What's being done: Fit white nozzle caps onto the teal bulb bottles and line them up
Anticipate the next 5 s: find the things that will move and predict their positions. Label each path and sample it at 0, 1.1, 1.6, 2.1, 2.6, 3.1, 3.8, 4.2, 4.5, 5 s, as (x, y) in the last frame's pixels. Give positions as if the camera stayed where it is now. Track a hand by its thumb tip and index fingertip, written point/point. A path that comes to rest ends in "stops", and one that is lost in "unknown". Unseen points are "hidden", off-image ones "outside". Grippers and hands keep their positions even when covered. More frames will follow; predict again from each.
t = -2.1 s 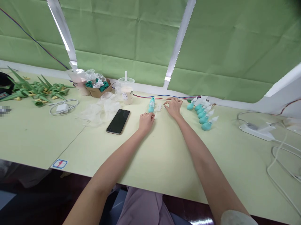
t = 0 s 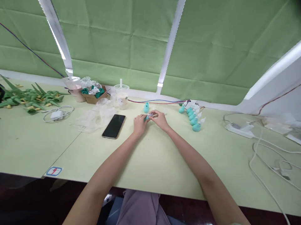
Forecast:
teal bulb bottle: (147, 117) (149, 117) (146, 110) (147, 110) (146, 114) stops
white nozzle cap: (152, 116) (171, 116) (165, 115) (164, 116) (157, 117) (153, 122) (154, 124) (154, 123) stops
small clear plastic cover: hidden hidden hidden hidden hidden hidden hidden (160, 121) (166, 118) (161, 113)
left hand: (149, 119)/(148, 116) (151, 118)/(149, 118) (148, 109)/(145, 109) (149, 111)/(146, 111) (157, 121)/(158, 116) (154, 125)/(154, 123) (155, 125)/(154, 124) (154, 125)/(155, 124) (152, 124)/(153, 122) (153, 125)/(153, 122)
right hand: (149, 116)/(149, 114) (172, 115)/(174, 113) (167, 115)/(167, 114) (165, 115)/(166, 115) (162, 117)/(162, 118) (157, 121)/(156, 123) (158, 121)/(158, 123) (161, 118)/(160, 121) (167, 117)/(166, 118) (161, 114)/(160, 113)

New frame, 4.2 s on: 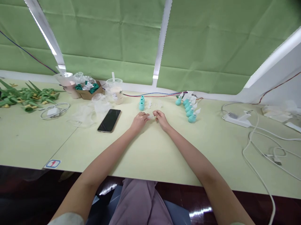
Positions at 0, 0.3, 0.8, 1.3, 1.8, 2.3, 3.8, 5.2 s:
small clear plastic cover: (154, 114) (160, 111) (156, 106) (155, 107) hidden hidden hidden hidden
left hand: (149, 118)/(149, 117) (147, 117)/(147, 116) (147, 118)/(148, 116) (146, 117)/(147, 114) (146, 117)/(144, 114) (143, 112)/(140, 108) (141, 114)/(143, 113) (143, 114)/(143, 111)
right hand: (155, 111)/(154, 113) (161, 109)/(160, 111) (156, 107)/(155, 106) (155, 106)/(155, 106) (148, 112)/(148, 113) (156, 105)/(156, 104) (158, 107)/(156, 108) (177, 98)/(175, 97)

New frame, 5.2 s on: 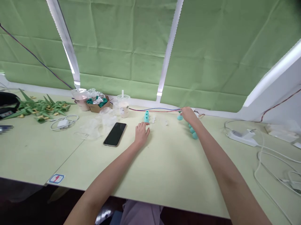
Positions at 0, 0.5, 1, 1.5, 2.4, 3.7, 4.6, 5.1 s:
teal bulb bottle: (180, 117) (152, 133) (147, 124) stops
white nozzle cap: hidden (159, 129) (177, 128) (174, 128) (169, 129) (159, 133) stops
left hand: (148, 128)/(149, 125) (154, 133)/(153, 131) (148, 125)/(147, 124) (147, 123)/(145, 122) (149, 124)/(144, 117) (155, 135)/(159, 131) stops
right hand: (181, 114)/(179, 113) (161, 129)/(156, 128) (177, 126)/(178, 126) (174, 126)/(172, 125) (166, 129)/(166, 129) (160, 132)/(159, 132) (160, 131)/(159, 130) (159, 133)/(161, 132)

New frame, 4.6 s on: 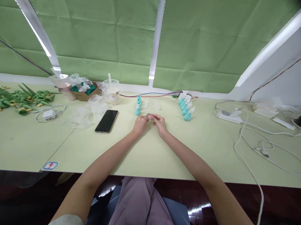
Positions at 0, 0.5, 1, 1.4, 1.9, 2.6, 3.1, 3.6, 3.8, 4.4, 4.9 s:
small clear plastic cover: hidden hidden hidden (152, 117) (154, 108) (152, 106) (152, 107) (152, 107) (152, 106) (152, 106) (154, 100)
left hand: (147, 119)/(150, 115) (146, 120)/(149, 114) (147, 120)/(149, 115) (146, 120)/(149, 114) (144, 119)/(148, 115) (148, 120)/(146, 121) stops
right hand: (151, 116)/(150, 115) (150, 117)/(152, 117) (150, 117)/(150, 116) (150, 117)/(151, 116) (154, 107)/(153, 109) (152, 106)/(151, 107) (152, 106)/(151, 106) (153, 105)/(151, 107) (153, 105)/(152, 106) (152, 105)/(151, 107) (155, 100)/(153, 100)

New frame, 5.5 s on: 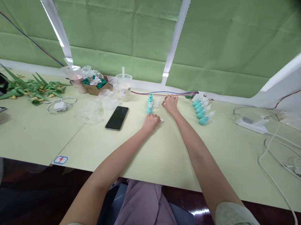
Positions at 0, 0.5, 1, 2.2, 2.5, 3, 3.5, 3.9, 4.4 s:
teal bulb bottle: (150, 111) (150, 111) (150, 111) (150, 111) (150, 111) (149, 110) (151, 111) (159, 118) (158, 118)
white nozzle cap: (162, 120) (162, 120) (162, 120) (163, 118) (162, 108) (157, 106) hidden hidden hidden
left hand: (160, 120)/(158, 121) (160, 120)/(158, 121) (160, 121)/(158, 121) (162, 118)/(158, 120) (154, 111)/(151, 104) (149, 113)/(145, 107) (153, 112)/(152, 109) (161, 118)/(160, 117) (160, 119)/(159, 118)
right hand: (163, 104)/(162, 106) (164, 104)/(163, 105) (164, 104)/(163, 105) (162, 119)/(160, 119) (163, 108)/(163, 108) (159, 107)/(159, 106) (155, 111)/(152, 105) (165, 113)/(163, 114) (165, 114)/(163, 115)

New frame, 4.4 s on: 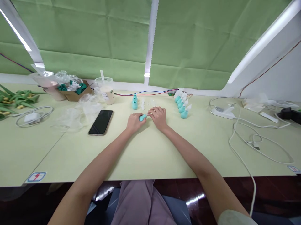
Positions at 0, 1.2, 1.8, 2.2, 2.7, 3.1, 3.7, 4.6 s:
teal bulb bottle: (142, 117) (136, 112) (138, 113) (138, 113) (139, 115) (143, 117) (137, 113) (135, 112)
left hand: (144, 118)/(144, 117) (138, 112)/(137, 110) (140, 113)/(138, 111) (140, 113)/(139, 111) (142, 115)/(141, 112) (145, 119)/(145, 117) (140, 113)/(139, 114) (136, 111)/(135, 109)
right hand: (148, 113)/(148, 114) (150, 104)/(150, 105) (149, 105)/(149, 106) (150, 104)/(149, 105) (141, 110)/(141, 110) (147, 117)/(147, 114) (166, 105)/(167, 103) (157, 110)/(158, 105)

